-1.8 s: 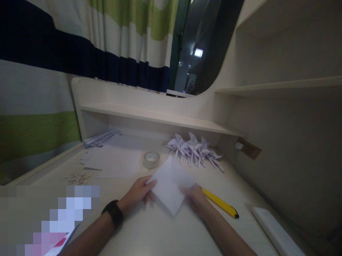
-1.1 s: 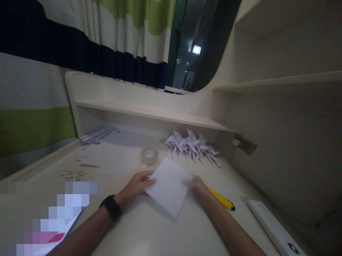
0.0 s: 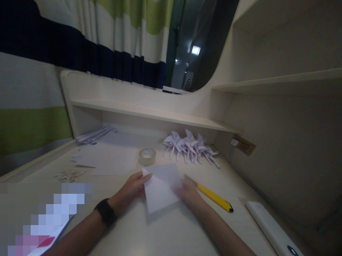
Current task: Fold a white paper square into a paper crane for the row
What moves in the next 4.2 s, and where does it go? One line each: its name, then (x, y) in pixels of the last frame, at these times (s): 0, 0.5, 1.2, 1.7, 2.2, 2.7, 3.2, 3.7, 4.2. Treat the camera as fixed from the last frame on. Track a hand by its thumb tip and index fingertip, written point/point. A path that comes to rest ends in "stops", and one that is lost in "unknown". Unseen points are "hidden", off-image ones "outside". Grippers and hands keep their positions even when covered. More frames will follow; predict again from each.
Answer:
white paper square: (161, 187) (160, 197) (156, 195) (159, 208) (170, 184) (163, 182) (160, 184) (169, 187) (162, 184)
right hand: (172, 188)/(170, 188) (169, 196)/(167, 193) (176, 191)/(178, 196) (165, 195)/(168, 202) (175, 179)/(175, 188) (164, 202)/(168, 183) (164, 198)/(168, 183) (174, 181)/(175, 179) (178, 189)/(176, 174)

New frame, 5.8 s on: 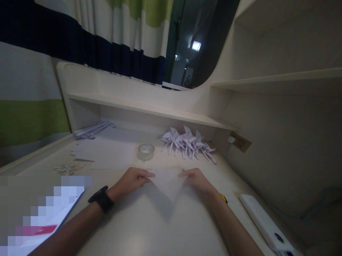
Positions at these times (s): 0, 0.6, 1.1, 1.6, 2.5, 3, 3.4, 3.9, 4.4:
white paper square: (169, 181) (169, 173) (157, 191) (158, 188) (165, 185) (169, 184) (170, 184) stops
left hand: (150, 180)/(156, 177) (157, 182)/(155, 186) (157, 176)/(154, 163) unknown
right hand: (183, 183)/(179, 177) (184, 169)/(184, 173) (175, 180)/(175, 177) (174, 175)/(180, 176) (167, 183)/(168, 175) (169, 181)/(174, 172) (170, 181)/(176, 170) (173, 178)/(176, 170) (184, 168)/(182, 170)

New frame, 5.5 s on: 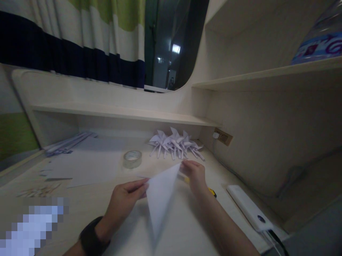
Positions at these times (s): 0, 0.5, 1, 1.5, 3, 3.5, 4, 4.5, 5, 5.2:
white paper square: (161, 195) (160, 195) (159, 192) (158, 188) (155, 185) (153, 181) (150, 179) (149, 179) (147, 171) (146, 173)
left hand: (150, 185)/(150, 180) (151, 186)/(152, 181) (149, 183)/(150, 179) (148, 183)/(148, 178) (145, 180)/(145, 176) (143, 178)/(142, 174) (140, 175)/(139, 172) (138, 175)/(137, 171) (136, 174)/(134, 170) (138, 176)/(138, 168)
right hand: (183, 160)/(183, 164) (170, 169)/(171, 174) (166, 172)/(166, 177) (166, 173)/(166, 178) (159, 179)/(158, 186) (154, 187)/(153, 189) (151, 198)/(149, 191) (146, 204)/(147, 192) (152, 189)/(156, 188) (156, 189)/(160, 188)

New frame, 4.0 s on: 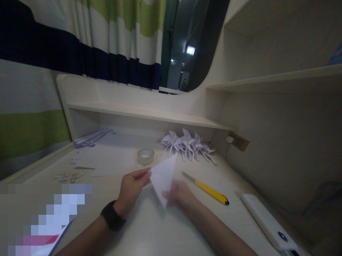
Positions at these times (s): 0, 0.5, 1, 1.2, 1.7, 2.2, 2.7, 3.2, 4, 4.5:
white paper square: (163, 177) (162, 177) (160, 169) (159, 171) (150, 182) (160, 170) (157, 166) (167, 171) (165, 202) (171, 203)
left hand: (154, 172)/(152, 169) (152, 172)/(151, 168) (150, 171)/(148, 167) (152, 172)/(152, 165) (154, 177)/(153, 178) (163, 182)/(162, 172) (157, 174)/(161, 173) unknown
right hand: (163, 195)/(161, 188) (159, 201)/(159, 189) (164, 187)/(167, 186) (168, 187)/(171, 187) (168, 189)/(174, 194) (177, 183)/(171, 179) (170, 180)/(175, 167) (181, 172)/(181, 176) (177, 176)/(179, 181) (181, 171)/(182, 175)

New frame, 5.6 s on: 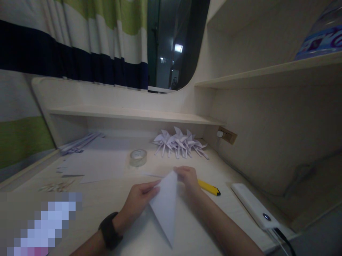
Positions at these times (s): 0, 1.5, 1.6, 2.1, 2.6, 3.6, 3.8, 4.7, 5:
white paper square: (166, 203) (162, 200) (161, 194) (157, 186) (152, 209) (138, 191) (136, 185) (154, 224) (155, 223)
left hand: (162, 188)/(164, 181) (158, 184)/(160, 178) (155, 181)/(157, 176) (151, 177)/(151, 173) (150, 176)/(152, 181) (135, 166)/(129, 175) (130, 163)/(125, 171) (145, 206)/(144, 216) (147, 206)/(148, 213)
right hand: (173, 168)/(174, 173) (169, 170)/(171, 178) (166, 172)/(169, 182) (160, 180)/(165, 188) (156, 197)/(163, 202) (168, 200)/(171, 203) (171, 187)/(174, 191) (161, 207)/(160, 207) (162, 205)/(160, 206)

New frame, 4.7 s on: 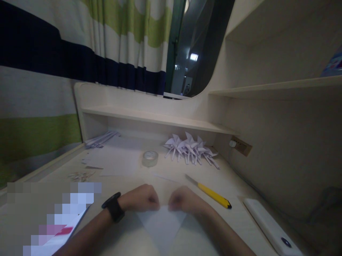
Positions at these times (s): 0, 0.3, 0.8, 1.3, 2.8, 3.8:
white paper square: (163, 225) (164, 224) (168, 221) (174, 207) (160, 217) (165, 178)
left hand: (156, 206)/(154, 215) (157, 206)/(158, 213) (151, 208)/(149, 215) (155, 186)/(154, 192) (157, 201)/(150, 205) (160, 180)/(158, 183)
right hand: (170, 210)/(169, 209) (171, 208)/(169, 209) (178, 205)/(179, 205) (184, 197)/(184, 198) (171, 201)/(172, 204) (177, 178)/(178, 184)

